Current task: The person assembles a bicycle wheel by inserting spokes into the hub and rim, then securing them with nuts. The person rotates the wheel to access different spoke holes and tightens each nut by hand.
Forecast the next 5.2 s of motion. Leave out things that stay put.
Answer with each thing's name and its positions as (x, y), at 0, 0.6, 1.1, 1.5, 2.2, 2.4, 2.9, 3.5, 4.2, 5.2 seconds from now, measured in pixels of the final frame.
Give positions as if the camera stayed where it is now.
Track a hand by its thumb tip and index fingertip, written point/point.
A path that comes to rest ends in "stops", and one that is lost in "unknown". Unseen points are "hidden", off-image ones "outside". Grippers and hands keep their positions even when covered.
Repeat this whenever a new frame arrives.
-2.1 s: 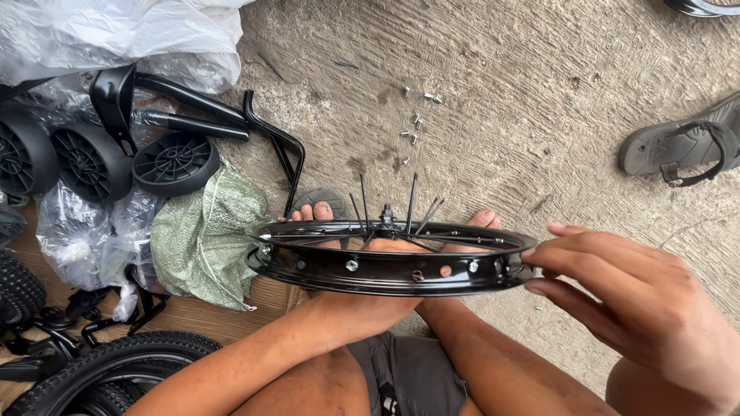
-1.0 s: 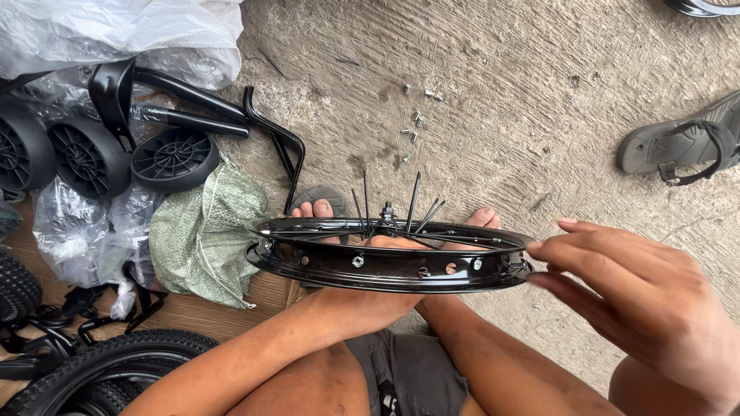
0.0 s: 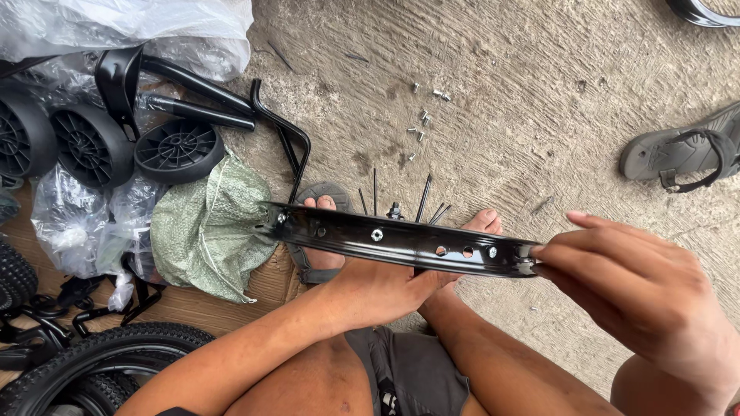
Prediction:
black spoked bicycle wheel: (397, 239) (411, 219) (414, 214) (413, 215) (401, 257) (408, 261) (396, 262) (398, 255) (401, 247) (405, 247)
small silver spoke nut: (531, 259) (537, 246) (548, 242) hidden hidden hidden hidden hidden hidden hidden
small silver spoke nut: (413, 129) (413, 129) (413, 129) (413, 129) (413, 129) (413, 129) (425, 175) (457, 302) (465, 294) (475, 297)
left hand: (463, 272)/(497, 230) (465, 265)/(448, 273) (472, 261)/(460, 263) (470, 262)/(454, 267) (438, 295)/(463, 284) (442, 318)/(468, 299) (422, 320)/(456, 304) (446, 288)/(475, 226) (462, 287)/(481, 229) (463, 288)/(484, 236)
right hand: (545, 278)/(540, 251) (552, 255)/(546, 236) (563, 254)/(559, 233) (532, 266)/(553, 183) (542, 315)/(494, 277) (516, 189)/(491, 173) (420, 134)/(412, 127) (496, 311)/(488, 299) (514, 370)/(494, 293) (522, 366)/(508, 288)

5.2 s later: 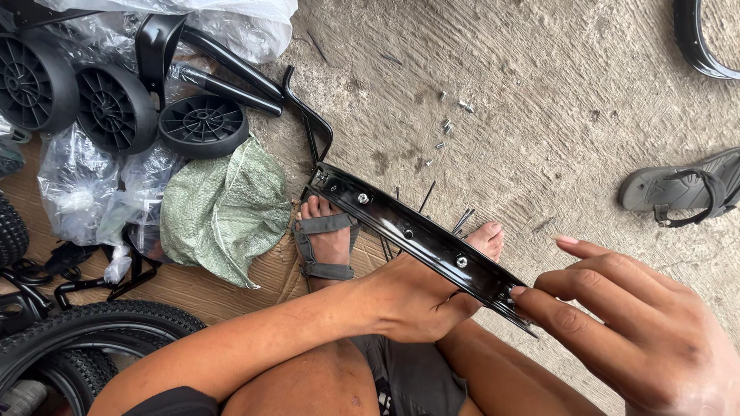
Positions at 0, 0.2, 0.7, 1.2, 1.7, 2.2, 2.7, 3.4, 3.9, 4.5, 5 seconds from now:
black spoked bicycle wheel: (421, 248) (423, 248) (425, 249) (425, 249) (427, 249) (430, 249) (431, 251) (430, 254) (431, 253) (436, 246) (443, 211)
small silver spoke nut: (510, 297) (513, 302) (521, 309) (517, 302) (520, 303) (520, 303) (518, 306) (514, 307) (514, 306) hidden hidden
left hand: (476, 293)/(499, 245) (475, 298)/(497, 247) (473, 299)/(495, 248) (478, 301)/(498, 244) (479, 303)/(497, 242) (481, 305)/(503, 267) (486, 310)/(483, 318) (480, 312)/(482, 317) (486, 309)/(489, 305) (484, 300)/(489, 305) (505, 248)/(484, 255)
right hand: (544, 369)/(530, 295) (523, 338)/(531, 298) (526, 329)/(543, 304) (534, 356)/(534, 304) (542, 348)/(535, 299) (540, 336)/(540, 297) (533, 340)/(534, 294) (535, 355)/(528, 304) (536, 356)/(527, 306) (525, 345)/(535, 266) (525, 233)/(545, 194)

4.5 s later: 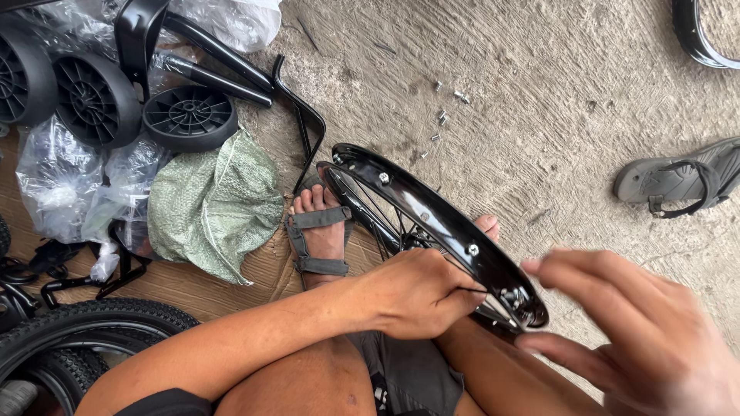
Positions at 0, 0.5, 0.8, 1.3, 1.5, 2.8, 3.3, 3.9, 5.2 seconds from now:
black spoked bicycle wheel: (430, 240) (438, 205) (447, 191) (451, 185) (451, 185) (451, 186) (452, 186) (445, 191) (433, 208)
left hand: (478, 295)/(483, 300) (499, 242)/(479, 249) (435, 200)/(444, 189) (444, 199)/(430, 196) (447, 199)/(436, 195) (395, 205)/(404, 193) (438, 194)/(438, 175) (438, 194)/(434, 198) (465, 189)/(472, 183)
right hand: (519, 340)/(529, 261) (520, 228)/(540, 187) (536, 194)/(543, 158) (545, 180)/(547, 150) (544, 181)/(547, 151) (538, 185)/(546, 154) (538, 186)/(546, 155) (528, 198)/(540, 163) (564, 154)/(527, 145)

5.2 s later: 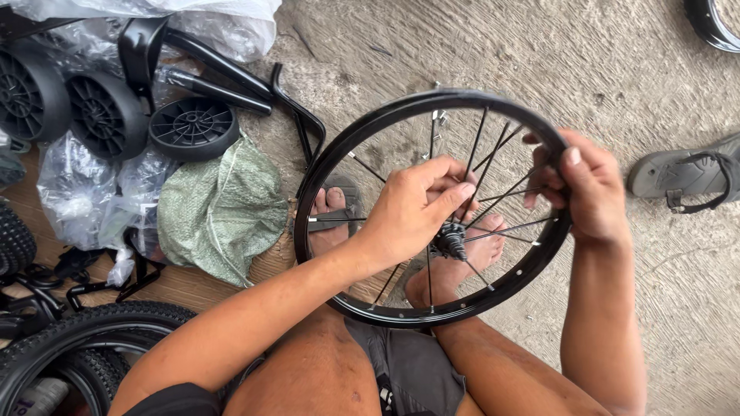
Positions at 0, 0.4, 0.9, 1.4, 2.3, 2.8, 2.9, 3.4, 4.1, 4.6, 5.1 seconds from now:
black spoked bicycle wheel: (434, 210) (415, 222) stops
left hand: (465, 191)/(472, 184) (435, 205)/(433, 199) (427, 203)/(413, 205) (426, 204)/(412, 206) (392, 183)/(418, 192) (390, 177)/(412, 183) (397, 178)/(416, 184) (430, 181)/(435, 177) (431, 177)/(437, 175) (398, 180)/(421, 175) (388, 179)/(413, 179)
right hand: (567, 151)/(530, 143) (514, 165)/(494, 159) stops

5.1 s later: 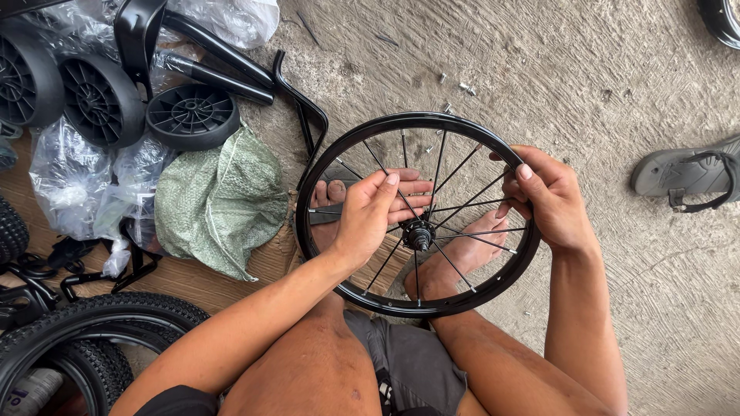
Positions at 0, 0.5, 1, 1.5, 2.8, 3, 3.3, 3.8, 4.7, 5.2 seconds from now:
black spoked bicycle wheel: (417, 215) (417, 215) (414, 214) (422, 236) (410, 230) (417, 216) (426, 213) (428, 215) (431, 224) (433, 219)
small silver spoke nut: (469, 89) (469, 89) (469, 89) (469, 89) hidden hidden (586, 224) (589, 213) (587, 226) (594, 233)
left hand: (391, 173)/(416, 173) (388, 162)/(412, 164) (396, 170)/(425, 189) (468, 242)/(452, 270) (460, 273)/(464, 275) (476, 261)/(477, 251) (492, 251)/(486, 247) (504, 249)/(495, 244) (508, 241)/(511, 236) (512, 240)/(509, 237)
right hand: (518, 166)/(498, 159) (518, 167)/(499, 156) (524, 201)/(511, 177) (533, 242)/(530, 214) (471, 98)/(477, 91) (578, 114)/(585, 116) (585, 219)/(598, 216) (586, 215)/(601, 211) (578, 230)/(599, 221) (585, 239)/(592, 226)

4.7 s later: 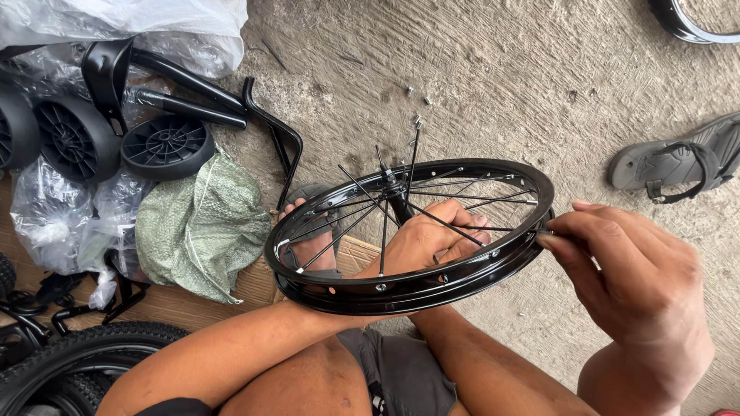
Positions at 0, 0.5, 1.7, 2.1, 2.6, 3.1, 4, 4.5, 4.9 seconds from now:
right hand: (544, 234)/(562, 224) (549, 243)/(553, 230) (558, 245)/(561, 228) (556, 243)/(562, 227) (550, 237)/(567, 230) (552, 247)/(564, 232) stops

